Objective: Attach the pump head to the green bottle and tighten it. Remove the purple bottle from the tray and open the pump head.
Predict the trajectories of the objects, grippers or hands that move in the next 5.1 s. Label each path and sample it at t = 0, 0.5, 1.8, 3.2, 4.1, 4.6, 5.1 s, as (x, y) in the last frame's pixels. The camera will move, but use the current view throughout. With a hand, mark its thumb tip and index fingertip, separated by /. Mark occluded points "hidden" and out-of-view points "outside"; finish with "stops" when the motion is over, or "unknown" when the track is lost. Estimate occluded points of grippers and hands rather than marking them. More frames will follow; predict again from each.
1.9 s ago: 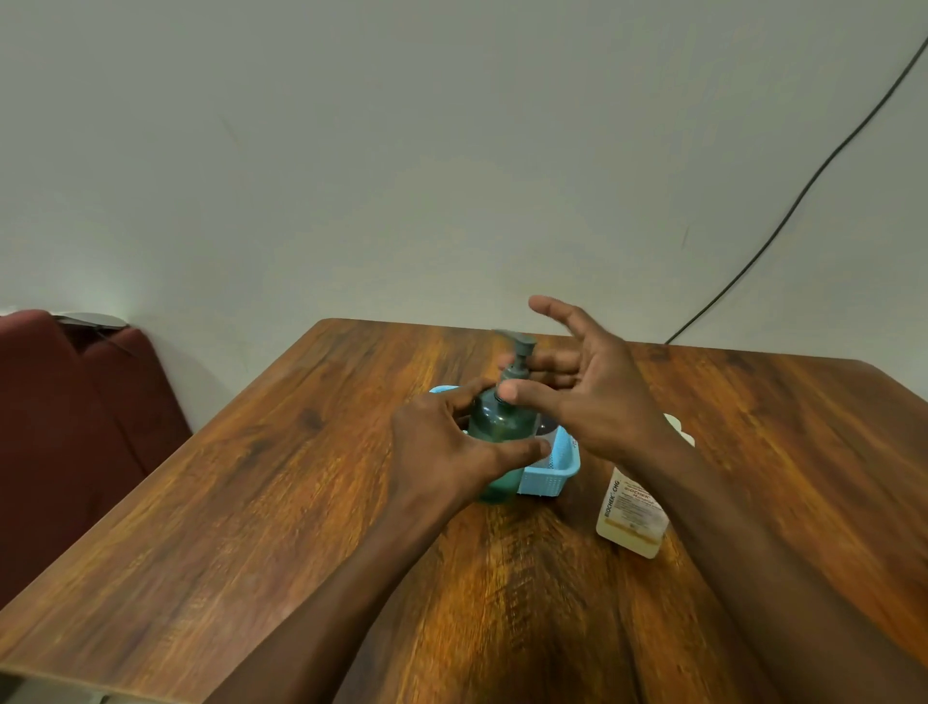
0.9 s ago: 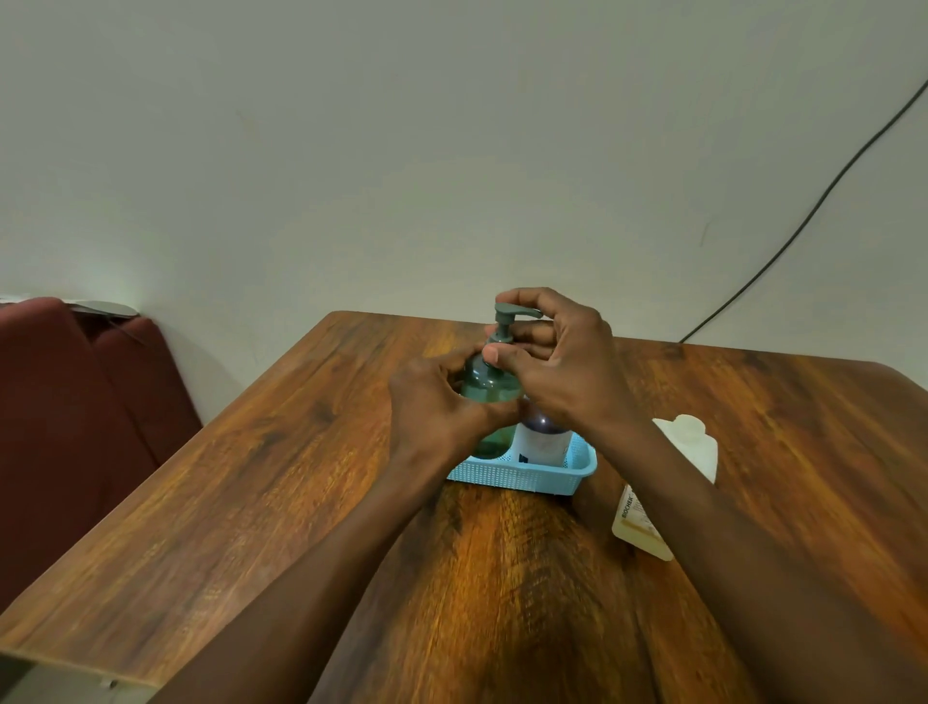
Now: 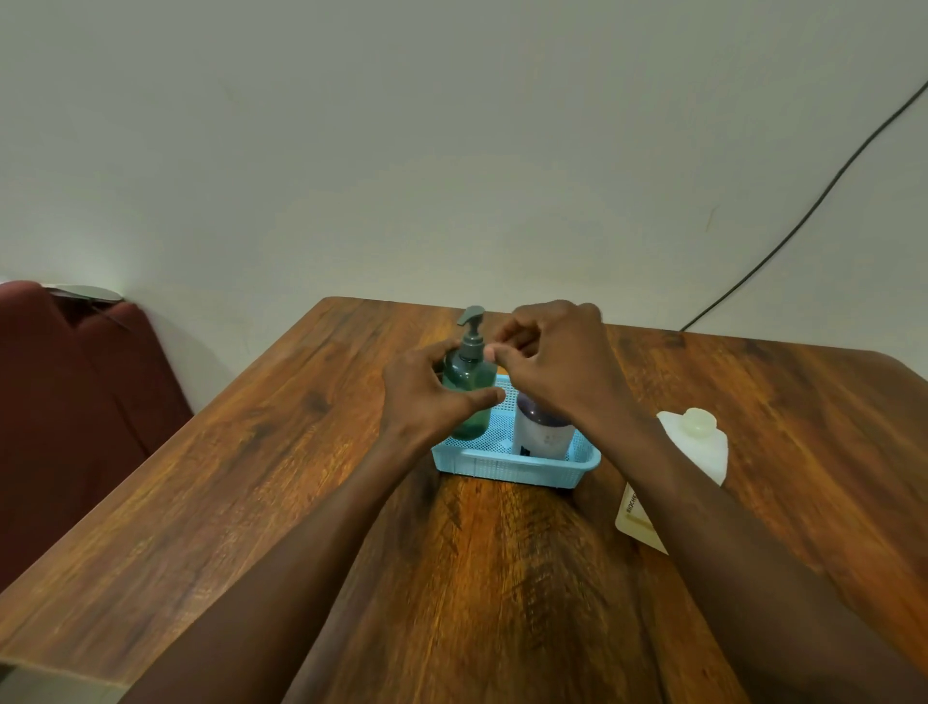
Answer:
dark green pump head: (471, 328) (466, 358) stops
purple bottle with white label: (542, 428) (544, 427) (542, 454) (516, 499) (515, 507) (425, 503) (432, 507)
small white pump head: hidden (554, 372) (552, 351) (542, 419) (575, 466) (598, 449) (533, 504)
left hand: (506, 390)/(480, 349) (496, 417)/(475, 376) (565, 460)/(525, 387) (542, 520)/(514, 424) (524, 544)/(507, 442) (446, 522)/(417, 439) (458, 524)/(423, 433)
right hand: (488, 345)/(493, 336) (520, 392)/(554, 345) (516, 362)/(541, 365) (523, 447)/(538, 376) (564, 483)/(557, 460) (596, 463)/(589, 436) (521, 512)/(531, 494)

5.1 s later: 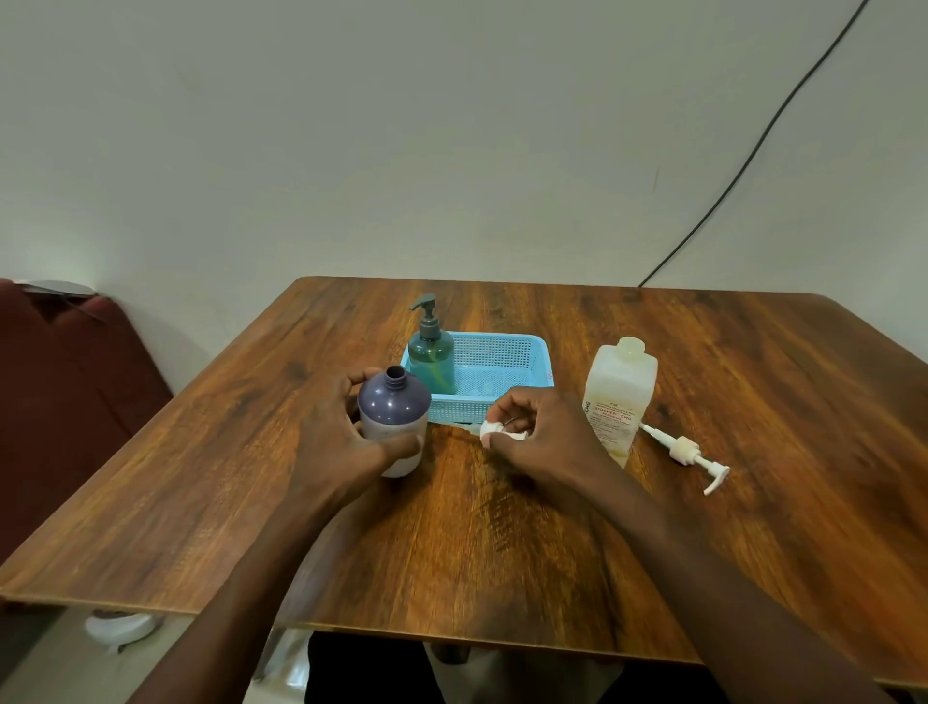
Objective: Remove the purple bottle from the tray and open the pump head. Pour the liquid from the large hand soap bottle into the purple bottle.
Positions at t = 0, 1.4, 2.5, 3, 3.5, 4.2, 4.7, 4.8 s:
purple bottle with white label: (393, 418) (552, 407) (522, 406) (521, 407) stops
small white pump head: (493, 431) (527, 468) stops
large translucent hand soap bottle: (616, 402) (665, 386) (628, 328) (627, 323) (628, 319) stops
left hand: (424, 446)/(390, 374) (575, 430)/(538, 354) (552, 425)/(504, 342) (554, 430)/(509, 347) (552, 433)/(513, 349) stops
right hand: (483, 439)/(491, 423) (593, 398)/(643, 346) (593, 374)/(616, 298) (597, 372)/(606, 296) (600, 367)/(598, 294) stops

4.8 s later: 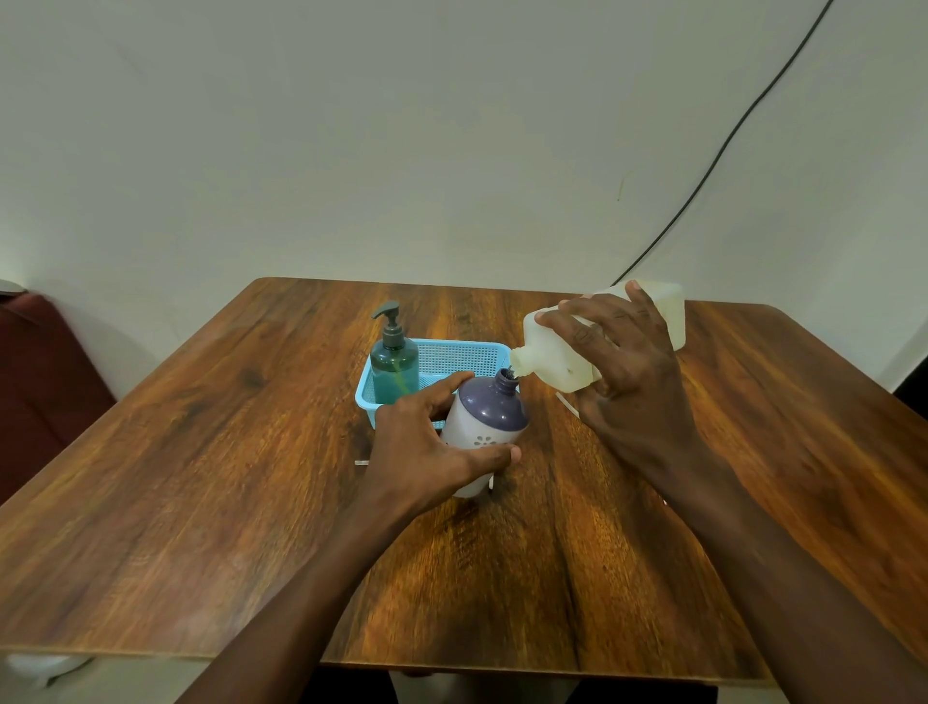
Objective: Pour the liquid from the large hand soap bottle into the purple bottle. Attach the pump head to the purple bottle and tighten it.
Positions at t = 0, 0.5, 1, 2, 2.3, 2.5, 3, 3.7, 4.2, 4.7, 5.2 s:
purple bottle with white label: (484, 428) (483, 431) (483, 434) (484, 437) (486, 438) (486, 439) (488, 441) (485, 441) (473, 435) (455, 438) (385, 441)
large translucent hand soap bottle: (593, 338) (594, 335) (596, 332) (599, 324) (600, 321) (598, 322) (597, 320) (579, 360) (567, 406) (575, 416) (569, 432)
left hand: (514, 452)/(474, 366) (510, 454)/(473, 369) (511, 457)/(477, 374) (512, 460)/(476, 376) (515, 464)/(481, 378) (517, 466)/(484, 380) (519, 464)/(484, 379) (517, 465)/(478, 382) (501, 455)/(454, 375) (489, 459)/(441, 380) (415, 457)/(379, 393)
right hand: (570, 377)/(559, 309) (567, 374)/(560, 309) (569, 374)/(558, 311) (570, 372)/(552, 312) (573, 370)/(549, 313) (571, 369)/(546, 315) (567, 366)/(539, 320) (563, 399)/(545, 325) (544, 413)/(584, 348) (555, 411)/(608, 339) (466, 438)/(464, 409)

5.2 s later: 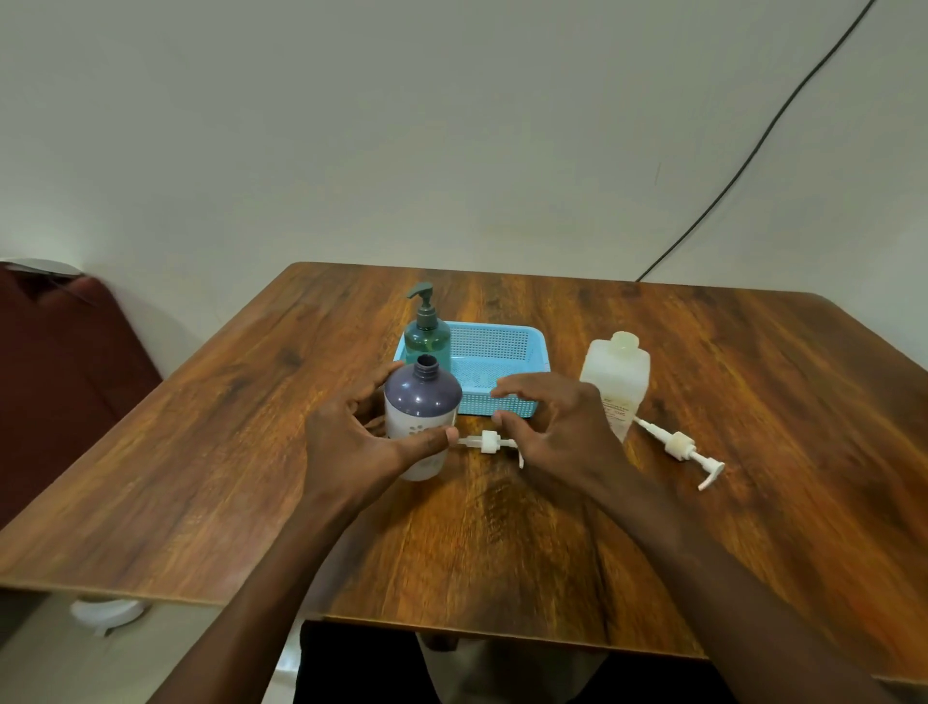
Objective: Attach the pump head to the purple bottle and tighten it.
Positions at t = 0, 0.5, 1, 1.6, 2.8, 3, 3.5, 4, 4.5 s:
purple bottle with white label: (420, 415) (381, 428) (400, 422) (434, 432) hidden hidden hidden (577, 213) (541, 217)
small white pump head: (490, 441) (489, 426) (557, 337) (561, 342) (524, 314) (527, 289) (544, 259) (555, 213) (540, 192)
left hand: (450, 432)/(414, 369) (431, 437)/(398, 375) (446, 434)/(408, 369) (457, 455)/(417, 374) (537, 425)/(494, 347) (536, 408)/(495, 331) (550, 370)/(516, 301) (552, 331)/(509, 274) (547, 309)/(504, 263)
right hand: (497, 417)/(497, 389) (477, 441)/(483, 406) (546, 354)/(543, 327) (553, 364)/(544, 330) (474, 351)/(533, 348) (505, 328)/(521, 272) (511, 313)/(518, 235) (512, 269)/(529, 211) (508, 251)/(520, 217)

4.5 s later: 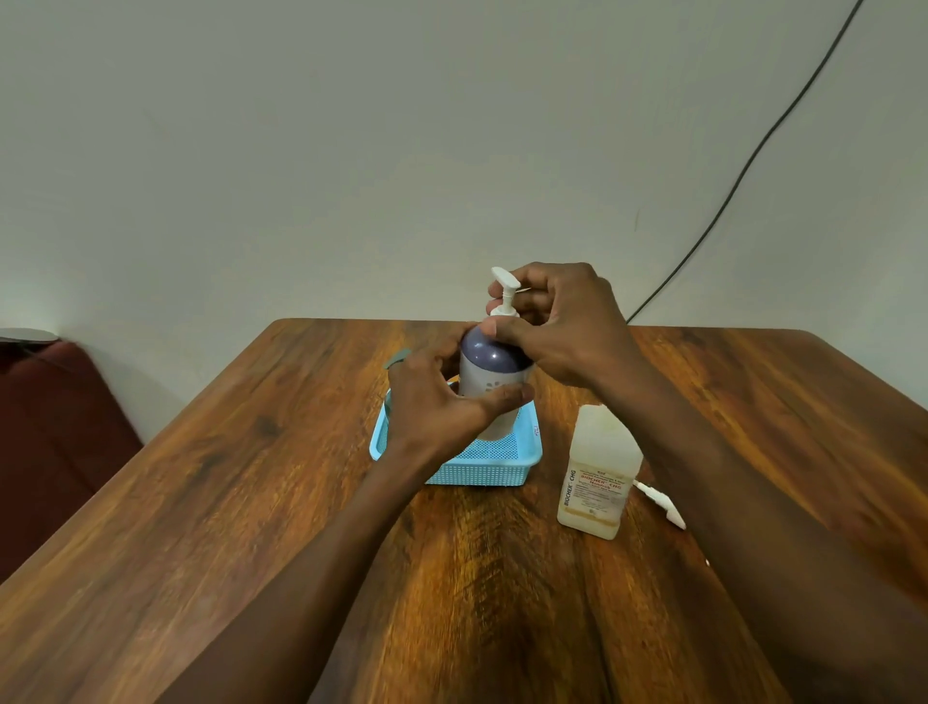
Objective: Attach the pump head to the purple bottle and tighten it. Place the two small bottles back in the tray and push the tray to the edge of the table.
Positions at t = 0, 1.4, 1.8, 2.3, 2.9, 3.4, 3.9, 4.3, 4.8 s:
purple bottle with white label: (493, 376) (491, 417) (465, 310) stops
small white pump head: (506, 293) (494, 373) (465, 278) stops
light blue plastic tray: (464, 451) (464, 451) (464, 451) (445, 442) (451, 423) (448, 400) (435, 343) (438, 319) (439, 315)
left hand: (530, 382)/(483, 332) (515, 434)/(479, 390) (487, 453)/(461, 406) (445, 466)/(449, 454) (439, 449)/(448, 436) (435, 420)/(441, 411) (429, 368)/(431, 354) (437, 345)/(433, 332) (439, 339)/(437, 328)
right hand: (486, 323)/(497, 287) (459, 352)/(516, 363) (481, 424)/(500, 411) (488, 459)/(488, 447) (485, 443)/(484, 434) (480, 413)/(477, 414) (453, 387)/(467, 346) (450, 363)/(466, 325) (439, 365)/(459, 329)

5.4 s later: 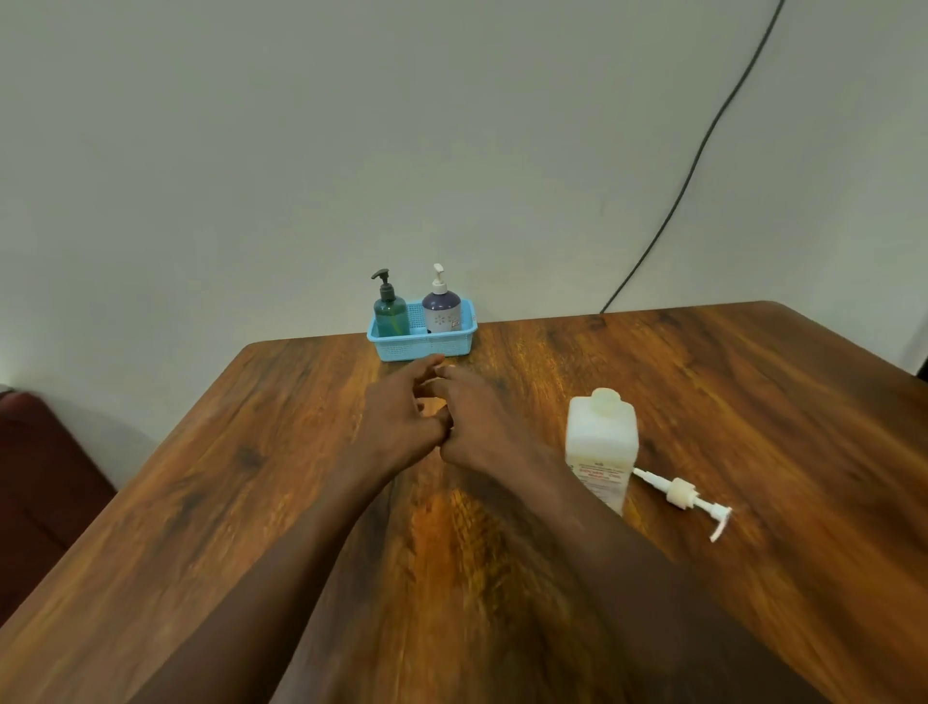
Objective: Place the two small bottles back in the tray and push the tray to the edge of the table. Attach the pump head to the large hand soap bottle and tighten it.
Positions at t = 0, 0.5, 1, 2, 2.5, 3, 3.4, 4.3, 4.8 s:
large translucent hand soap bottle: (600, 447) (600, 447) (599, 459) (488, 428) (461, 426) (532, 428) (548, 411) (544, 385) (543, 387)
white pump head with cream collar: (682, 494) (682, 494) (682, 494) (651, 356) (641, 358) (568, 345) (575, 314) (555, 290) (560, 297)
left hand: (451, 418)/(440, 352) (595, 413)/(556, 347) (645, 483)/(590, 394) (524, 438)/(484, 366) (495, 432)/(454, 365) (577, 435)/(527, 343) (602, 403)/(533, 317) (599, 373)/(521, 292) (597, 381)/(524, 303)
right hand: (431, 445)/(417, 385) (568, 401)/(555, 370) (655, 441)/(668, 436) (635, 342)/(647, 338) (619, 345)/(630, 346) (561, 373)/(557, 300) (547, 334)/(568, 306) (547, 290)/(560, 241) (551, 311)/(554, 251)

